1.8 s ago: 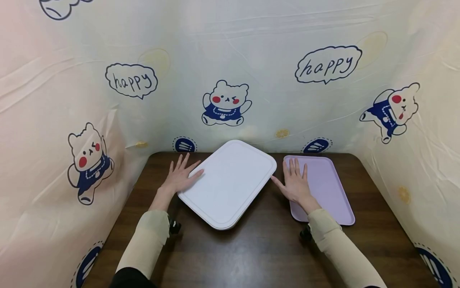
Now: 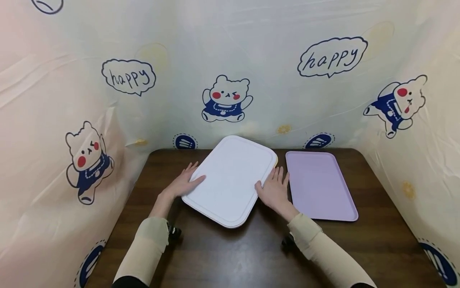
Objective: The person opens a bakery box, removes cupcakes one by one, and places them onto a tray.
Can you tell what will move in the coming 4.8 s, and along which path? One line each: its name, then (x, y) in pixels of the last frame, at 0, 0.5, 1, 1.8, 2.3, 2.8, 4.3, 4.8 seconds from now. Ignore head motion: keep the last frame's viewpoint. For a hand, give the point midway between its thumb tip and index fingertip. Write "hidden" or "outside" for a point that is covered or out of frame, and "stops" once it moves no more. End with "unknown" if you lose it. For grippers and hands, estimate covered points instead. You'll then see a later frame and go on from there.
white box lid: (230, 180) (233, 178) (235, 177) (241, 176) (242, 176) (242, 176) (238, 170) (224, 173)
yellow bakery box: (231, 183) (233, 182) (235, 180) hidden hidden hidden hidden (243, 177)
left hand: (196, 170) (197, 176) (199, 180) (206, 183) (207, 184) (205, 175) (196, 169) (182, 170)
right hand: (261, 174) (261, 167) (261, 162) (264, 158) (265, 158) (266, 161) (266, 165) (254, 164)

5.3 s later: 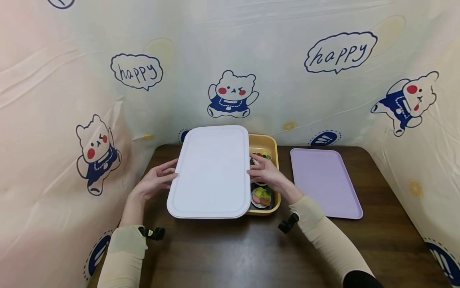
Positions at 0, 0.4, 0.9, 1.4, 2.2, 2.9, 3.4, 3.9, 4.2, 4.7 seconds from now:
white box lid: (211, 170) (197, 173) (187, 174) (182, 169) (177, 179) (181, 183) (182, 185) (181, 185) (176, 186) (181, 180)
left hand: (171, 167) (158, 169) (150, 172) (150, 170) (145, 183) (147, 185) (147, 186) (152, 186) (159, 183) (173, 186)
right hand: (241, 162) (226, 164) (211, 166) (196, 171) (192, 181) (195, 189) (196, 192) (197, 195) (192, 180) (224, 155)

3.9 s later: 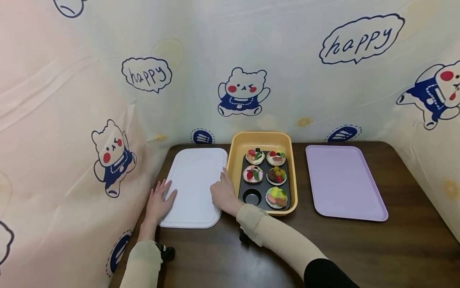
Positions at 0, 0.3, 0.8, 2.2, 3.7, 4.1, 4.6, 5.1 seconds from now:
white cream fruit cupcake: (276, 158) (276, 158) (276, 158) (274, 157) (273, 152) (271, 150) (272, 146) (276, 144)
left hand: (166, 187) (172, 183) (186, 186) (229, 189) (230, 190) unknown
right hand: (209, 195) (204, 181) (236, 155) (262, 156) (265, 152) (262, 151) (264, 147) (269, 144)

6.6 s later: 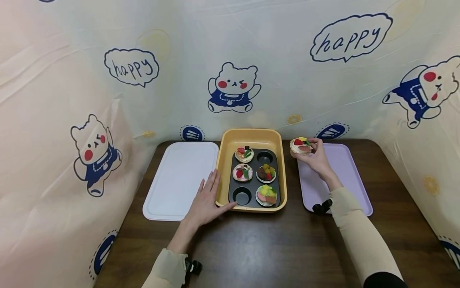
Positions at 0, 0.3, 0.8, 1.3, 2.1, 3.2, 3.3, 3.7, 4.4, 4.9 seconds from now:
white cream fruit cupcake: (301, 146) (307, 147) (321, 150) (331, 151) (337, 151) stops
right hand: (296, 147) (303, 148) (315, 151) (326, 152) (333, 152) (333, 152) (333, 152) (337, 147) (304, 153) (282, 160)

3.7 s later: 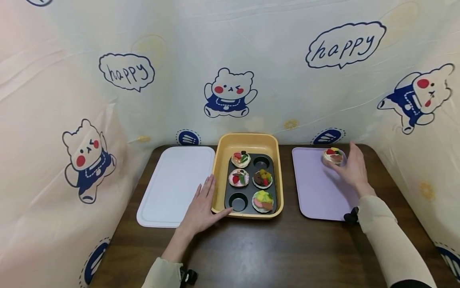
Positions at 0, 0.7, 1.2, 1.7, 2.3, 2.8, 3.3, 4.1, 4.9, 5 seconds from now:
right hand: (333, 152) (300, 158) (278, 165) (267, 168) (255, 172) (251, 177) (252, 181) (252, 181) (251, 179) (251, 177)

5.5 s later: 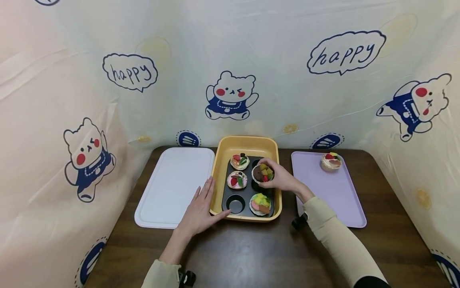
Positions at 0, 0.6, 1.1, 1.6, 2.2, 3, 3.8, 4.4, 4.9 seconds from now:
chocolate fruit cupcake: (263, 174) (268, 168) (271, 165) (281, 163) (297, 164) (307, 162) stops
right hand: (252, 175) (258, 169) (265, 164) (274, 164) (289, 165) (299, 162) stops

